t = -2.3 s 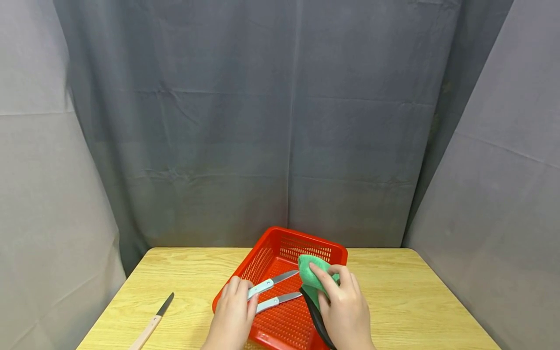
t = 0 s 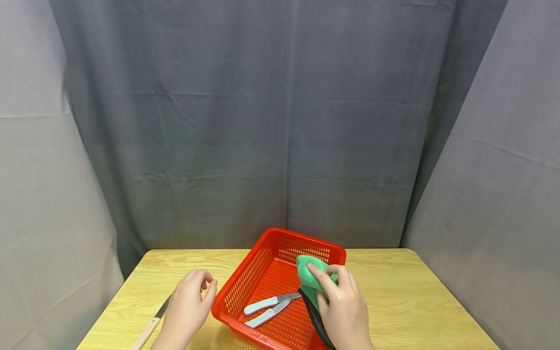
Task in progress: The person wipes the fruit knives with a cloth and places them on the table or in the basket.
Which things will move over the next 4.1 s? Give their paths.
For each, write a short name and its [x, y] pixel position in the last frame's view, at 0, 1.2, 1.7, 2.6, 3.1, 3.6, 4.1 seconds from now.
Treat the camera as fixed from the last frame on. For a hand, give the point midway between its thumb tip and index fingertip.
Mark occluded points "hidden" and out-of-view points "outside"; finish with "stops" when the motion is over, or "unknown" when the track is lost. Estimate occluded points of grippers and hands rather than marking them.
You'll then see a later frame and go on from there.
cream-handled fruit knife: [153, 324] hidden hidden [179, 281] [213, 272] [234, 272] hidden

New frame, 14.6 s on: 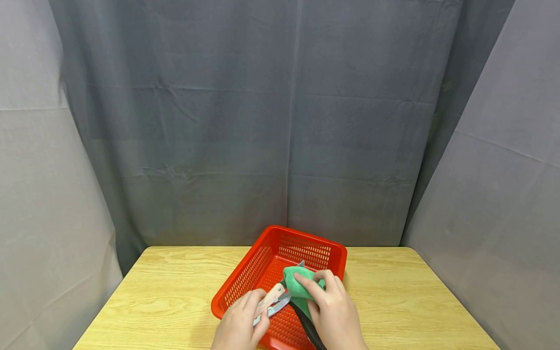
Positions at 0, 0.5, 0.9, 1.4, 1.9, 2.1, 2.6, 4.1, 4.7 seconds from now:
green cloth with dark backing: [301, 290] [306, 288] [313, 286] [305, 286] [299, 293] [300, 293] [308, 288] [317, 280] [316, 280]
right hand: [310, 284] [315, 282] [321, 278] [314, 281] [307, 287] [307, 287] [315, 281] [326, 273] [324, 274]

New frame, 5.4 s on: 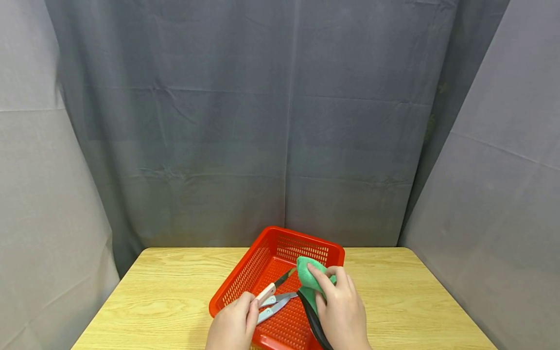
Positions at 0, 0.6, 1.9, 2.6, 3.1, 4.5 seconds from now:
green cloth with dark backing: [312, 282] [299, 291] [312, 284] [298, 293] [296, 295] [307, 286]
right hand: [320, 275] [308, 284] [320, 277] [306, 287] [303, 289] [316, 279]

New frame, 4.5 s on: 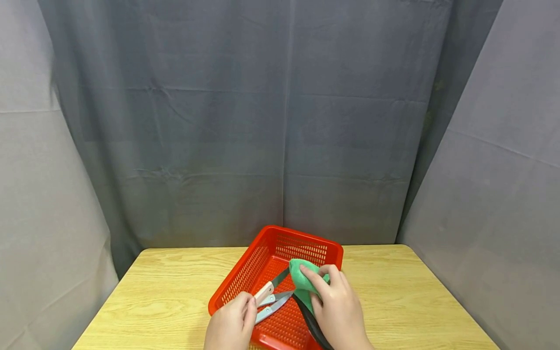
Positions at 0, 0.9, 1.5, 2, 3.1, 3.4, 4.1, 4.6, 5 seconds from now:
cream-handled fruit knife: [268, 287] [272, 289] [269, 288] [266, 287] [265, 286] [265, 289] [266, 294] [268, 300] [269, 304]
green cloth with dark backing: [305, 284] [302, 288] [317, 279] stops

